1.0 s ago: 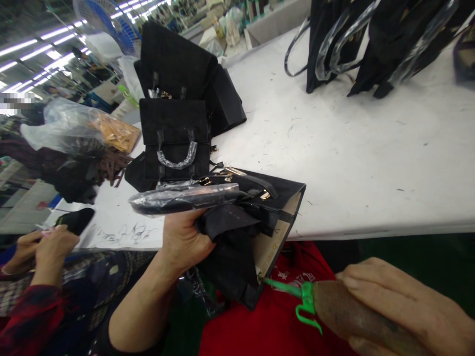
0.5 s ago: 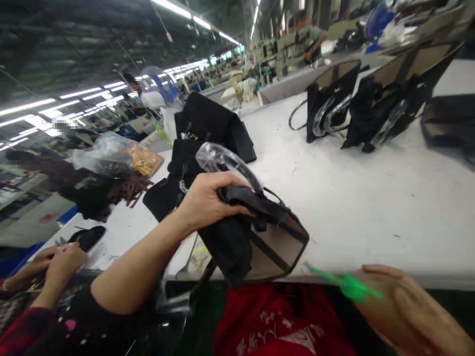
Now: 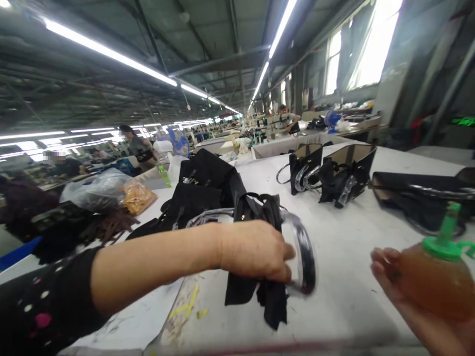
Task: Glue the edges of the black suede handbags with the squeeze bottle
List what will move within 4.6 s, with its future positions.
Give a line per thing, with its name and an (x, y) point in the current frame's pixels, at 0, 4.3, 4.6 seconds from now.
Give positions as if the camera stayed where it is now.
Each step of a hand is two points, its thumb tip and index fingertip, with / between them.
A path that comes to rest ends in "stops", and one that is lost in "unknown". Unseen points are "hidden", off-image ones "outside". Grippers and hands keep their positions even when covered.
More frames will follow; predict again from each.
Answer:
glue squeeze bottle with green nozzle: (436, 277) hidden (300, 245)

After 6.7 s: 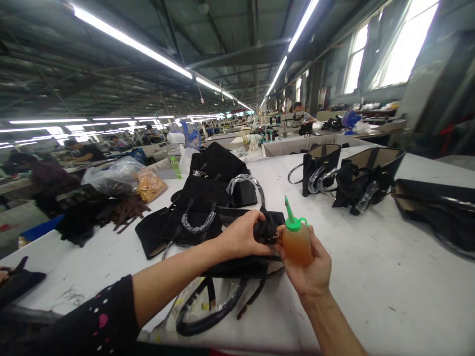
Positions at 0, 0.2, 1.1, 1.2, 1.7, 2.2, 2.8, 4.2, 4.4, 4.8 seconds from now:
black suede handbag: (249, 247) (245, 247) (270, 282) (273, 287) (272, 289) (271, 291) (273, 295) stops
glue squeeze bottle with green nozzle: (296, 241) (297, 243) (415, 326) (424, 331) (394, 310) (377, 303) (383, 303) (378, 330) (380, 323) (374, 342)
left hand: (274, 253)/(265, 225) (271, 244)/(266, 225) (302, 240)/(316, 250) (312, 252)/(319, 256) (321, 266)/(316, 263) (323, 267)/(318, 263) stops
right hand: (308, 228)/(296, 226) (309, 228)/(298, 224) (431, 310)/(404, 299) (439, 317)/(416, 307) (392, 306)/(391, 299) (379, 309)/(379, 302) (378, 301)/(380, 295) (375, 324)/(370, 312) (379, 327)/(374, 314) (375, 340)/(369, 322)

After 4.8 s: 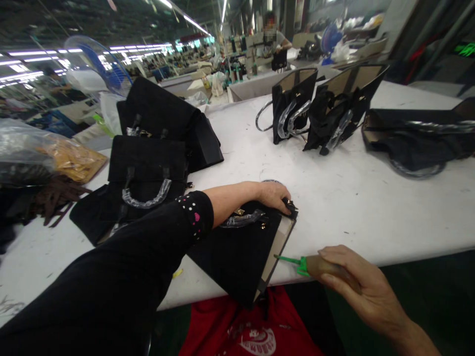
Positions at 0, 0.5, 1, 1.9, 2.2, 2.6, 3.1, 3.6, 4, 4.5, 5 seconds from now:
black suede handbag: (243, 249) (245, 249) (247, 247) (246, 247) (246, 247) (245, 248) (244, 248) (238, 244) (233, 219) (240, 241) (239, 232)
glue squeeze bottle with green nozzle: (327, 269) (329, 268) (323, 282) (322, 302) (319, 310) (317, 312) (322, 306) (317, 306) (317, 257) (324, 243) (325, 237)
left hand: (289, 216)/(284, 211) (289, 215)/(285, 210) (289, 215)/(285, 210) (290, 215)/(284, 210) (290, 215)/(284, 210) (289, 215)/(284, 210) (289, 214)/(283, 210) (283, 208)/(278, 205) (268, 189)/(264, 188) (250, 221)/(254, 222) (255, 206)/(258, 207)
right hand: (328, 267)/(324, 255) (327, 277)/(323, 263) (324, 292)/(320, 277) (324, 308)/(319, 290) (320, 316)/(314, 298) (318, 318)/(314, 300) (319, 306)/(317, 297) (316, 305)/(313, 292) (316, 262)/(314, 249) (321, 244)/(322, 237) (319, 232)/(319, 229)

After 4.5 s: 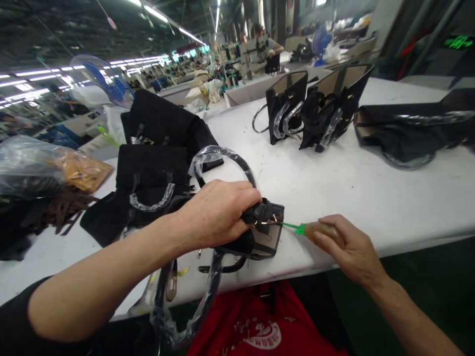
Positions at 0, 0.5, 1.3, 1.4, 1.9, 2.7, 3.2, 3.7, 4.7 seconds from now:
black suede handbag: (241, 232) (240, 224) (239, 223) (237, 223) (233, 228) (226, 250) stops
glue squeeze bottle with green nozzle: (321, 233) (323, 228) (317, 247) (317, 235) (317, 239) (314, 248) (312, 260) (309, 266) (312, 264)
left hand: (250, 214)/(253, 215) (253, 200)/(257, 201) (253, 200)/(259, 199) (253, 201)/(259, 199) (250, 207)/(256, 206) (241, 228)/(245, 227) (233, 250)/(237, 247) (231, 264)/(231, 256) (226, 270)/(229, 263)
right hand: (318, 235)/(320, 228) (316, 224)/(317, 222) (313, 241)/(312, 235) (315, 239)/(315, 231) (317, 244)/(312, 233) (316, 258)/(309, 243) (319, 266)/(310, 253) (316, 270)/(307, 256) (314, 267)/(309, 256)

